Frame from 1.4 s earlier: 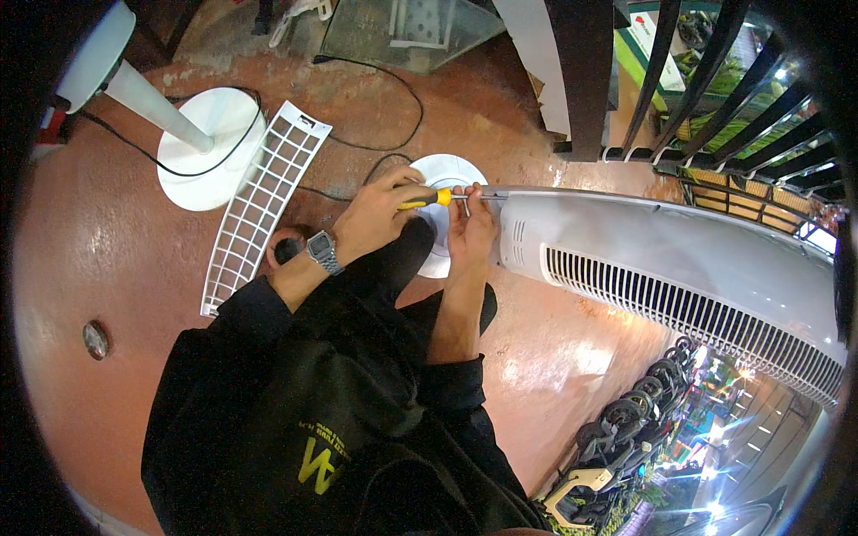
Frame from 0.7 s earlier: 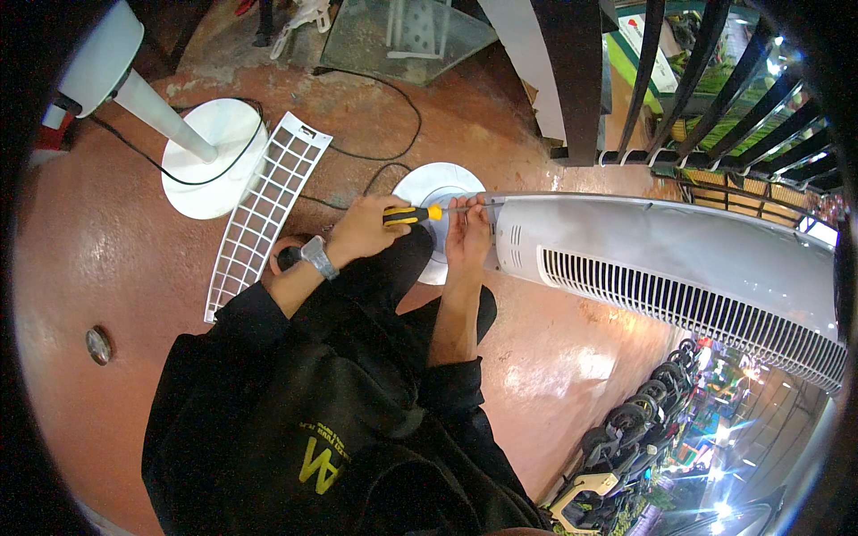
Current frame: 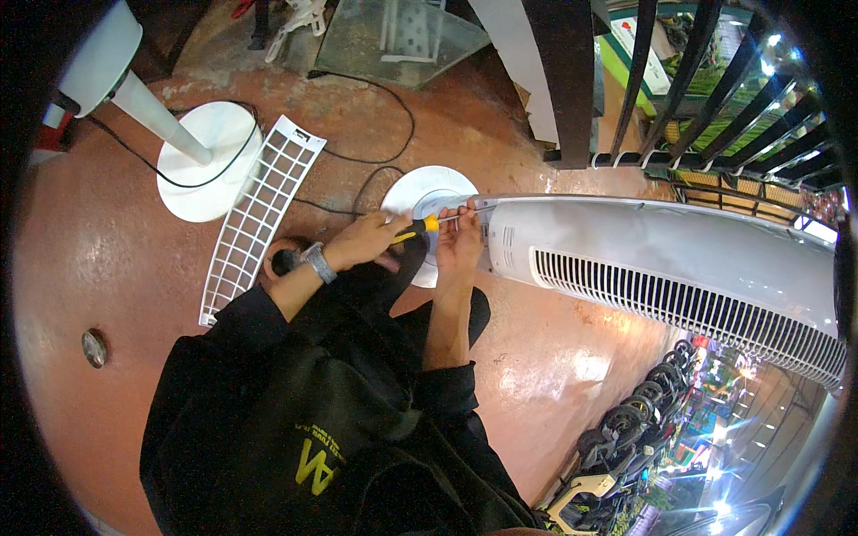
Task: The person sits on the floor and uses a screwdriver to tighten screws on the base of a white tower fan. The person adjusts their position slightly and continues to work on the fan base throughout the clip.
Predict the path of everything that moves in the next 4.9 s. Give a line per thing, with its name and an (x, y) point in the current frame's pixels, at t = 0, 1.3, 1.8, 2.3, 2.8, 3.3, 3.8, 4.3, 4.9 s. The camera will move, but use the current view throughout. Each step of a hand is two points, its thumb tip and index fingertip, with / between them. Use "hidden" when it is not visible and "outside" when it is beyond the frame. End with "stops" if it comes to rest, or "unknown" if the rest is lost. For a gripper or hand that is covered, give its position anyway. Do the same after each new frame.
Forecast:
yellow and black screwdriver: (430, 222) (428, 232) (428, 227) (429, 221) (430, 215) (430, 223) (430, 223) (429, 225) (428, 308)
left hand: (414, 222)/(407, 223) (410, 239)/(411, 236) (411, 238)/(408, 223) (416, 234)/(411, 220) (412, 237)/(413, 206) (413, 236)/(410, 211) (414, 238)/(405, 222) (412, 245)/(399, 232) (352, 258)/(349, 253)
right hand: (470, 209)/(468, 200) (477, 214)/(474, 201) (481, 208)/(479, 197) (482, 206)/(481, 197) (482, 202)/(480, 195) (484, 206)/(482, 198) (486, 208)/(484, 201) (479, 204)/(483, 200) (435, 271)/(418, 274)

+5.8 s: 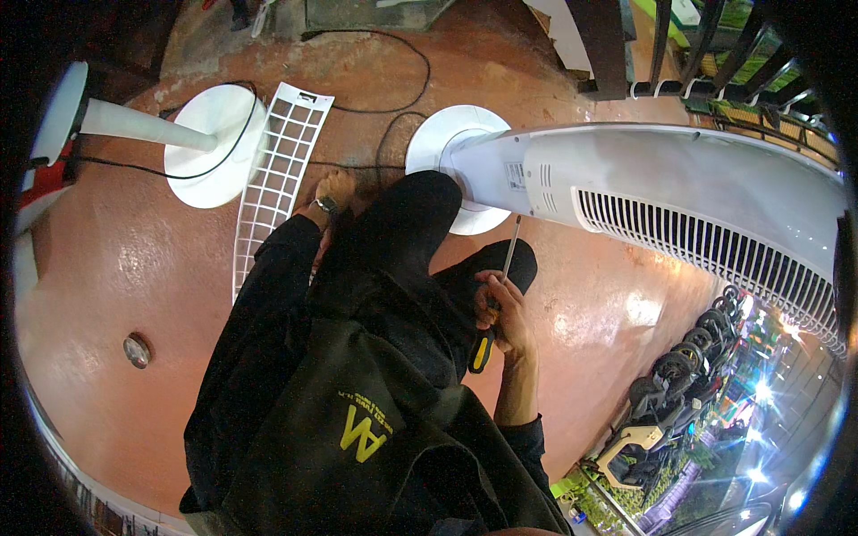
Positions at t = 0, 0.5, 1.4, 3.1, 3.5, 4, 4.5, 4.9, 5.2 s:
yellow and black screwdriver: (493, 311) (487, 306) (475, 297) (449, 246) (451, 228) (449, 226) (452, 228) (445, 213) (446, 208)
left hand: (347, 185)/(344, 184) (379, 152)/(379, 153) (466, 194)/(482, 194) (522, 189)/(531, 192) (522, 177)/(529, 176) (522, 170)/(528, 173) (522, 166)/(526, 169) (527, 169)/(530, 172) (529, 164)/(529, 167)
right hand: (496, 278)/(481, 276) (489, 280)/(471, 279) (475, 275)/(457, 267) (476, 223)/(460, 211) (481, 205)/(469, 192) (481, 200)/(469, 186) (484, 200)/(464, 195) (475, 192)/(459, 179) (478, 185)/(460, 171)

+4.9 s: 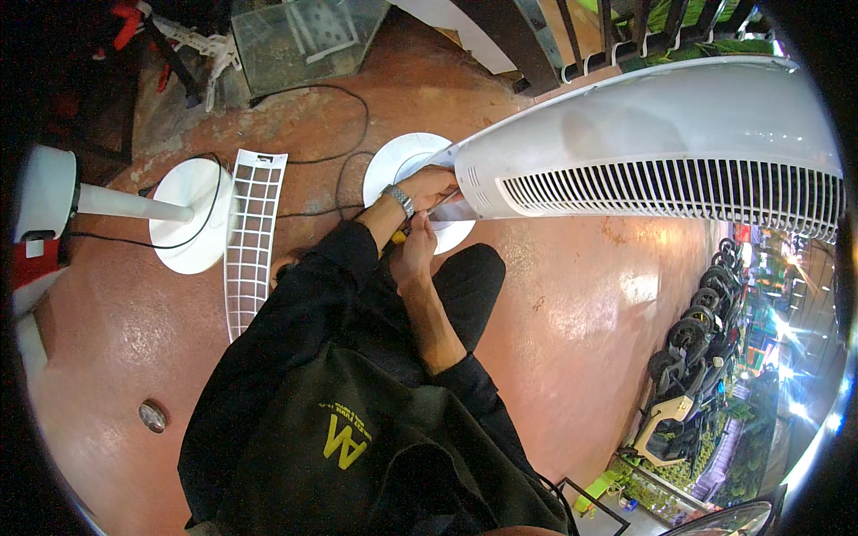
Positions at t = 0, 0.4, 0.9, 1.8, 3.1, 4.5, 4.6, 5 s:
yellow and black screwdriver: (401, 236) (400, 231) (407, 246) (416, 253) (396, 217) (397, 222) stops
right hand: (423, 210)/(406, 202) (422, 203)/(405, 195) (431, 216)/(414, 213) (436, 224)/(421, 223) (434, 197)/(424, 189) stops

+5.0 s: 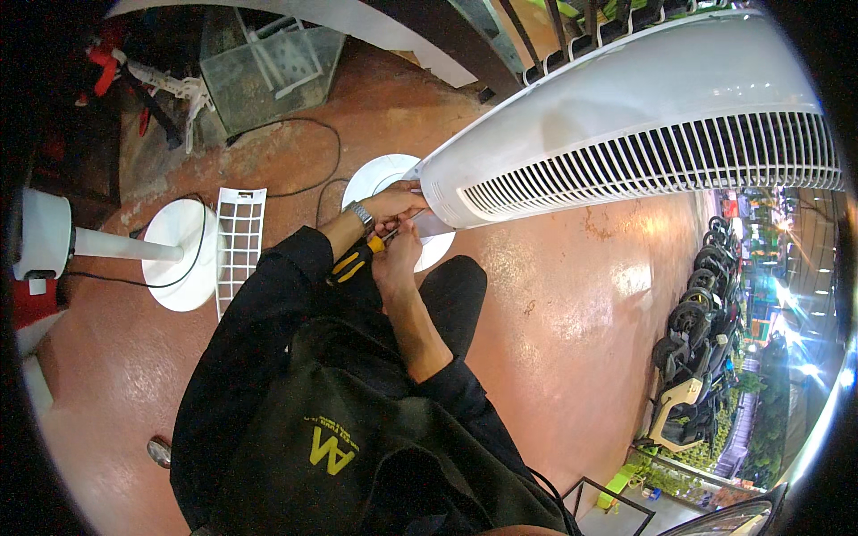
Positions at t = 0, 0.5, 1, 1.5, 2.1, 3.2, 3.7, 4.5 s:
yellow and black screwdriver: (375, 245) (378, 248) (365, 243) (361, 245) (363, 231) (348, 223) (350, 232) (343, 220)
left hand: (434, 204)/(435, 194) (434, 203)/(435, 201) (420, 190)/(418, 198) (413, 184)/(415, 190) (414, 176)/(411, 183) (412, 191)/(421, 188) (409, 200)/(411, 197) (399, 191)/(407, 185)
right hand: (409, 217)/(396, 213) (409, 218)/(396, 215) (399, 210)/(385, 216) (390, 218)/(385, 215) (390, 210)/(387, 209) (391, 201)/(384, 196) (391, 199)/(381, 196) (389, 195)/(388, 189)

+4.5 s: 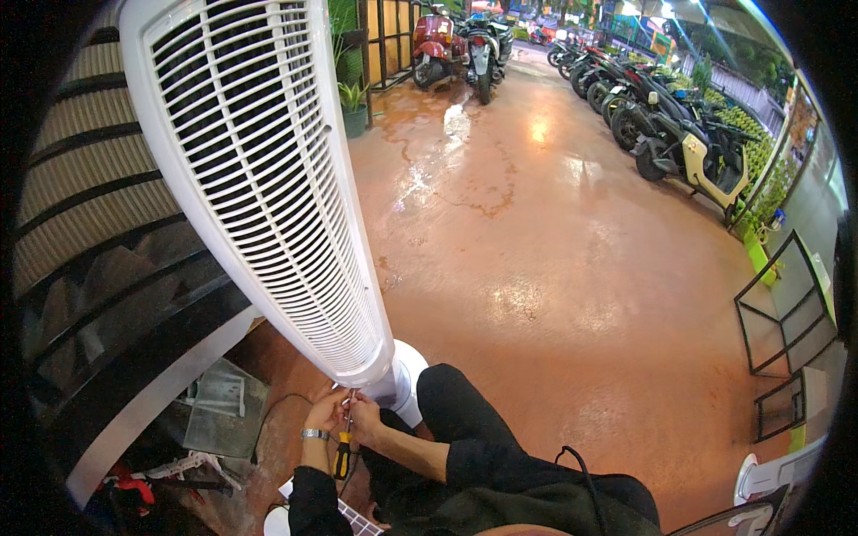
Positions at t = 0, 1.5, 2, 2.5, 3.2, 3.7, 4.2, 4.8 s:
left hand: (346, 390)/(348, 381) (346, 461)/(336, 456) (354, 467)/(340, 457) (370, 462)/(359, 460) (370, 465)/(362, 464) (363, 467)/(359, 459) stops
right hand: (348, 396)/(343, 395) (355, 384)/(353, 384) (357, 374)/(357, 371) (365, 368)/(361, 367) stops

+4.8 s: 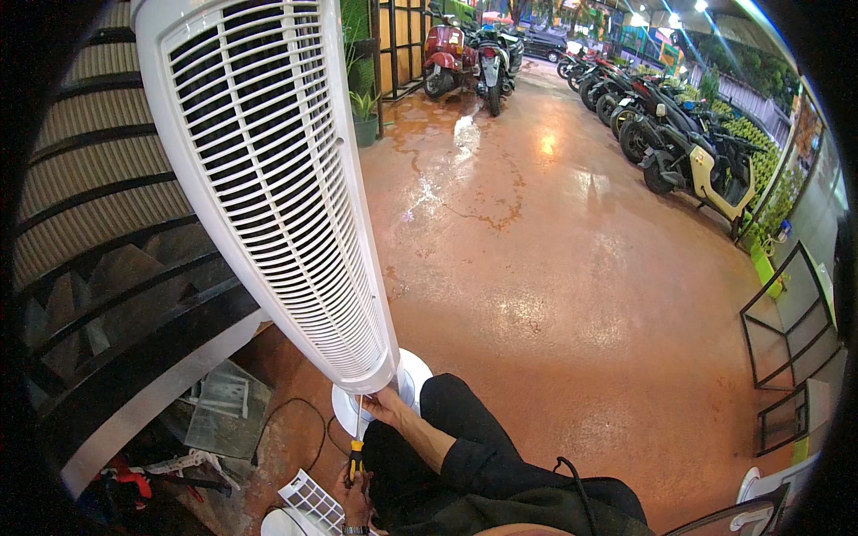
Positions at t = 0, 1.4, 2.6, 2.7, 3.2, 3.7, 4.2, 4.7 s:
left hand: (358, 471)/(357, 465) (352, 464)/(342, 459) (349, 460)/(355, 465) (338, 463)/(346, 464) (346, 457)/(339, 455) (352, 457)/(344, 457) (348, 451)/(344, 451) (343, 452)/(355, 451)

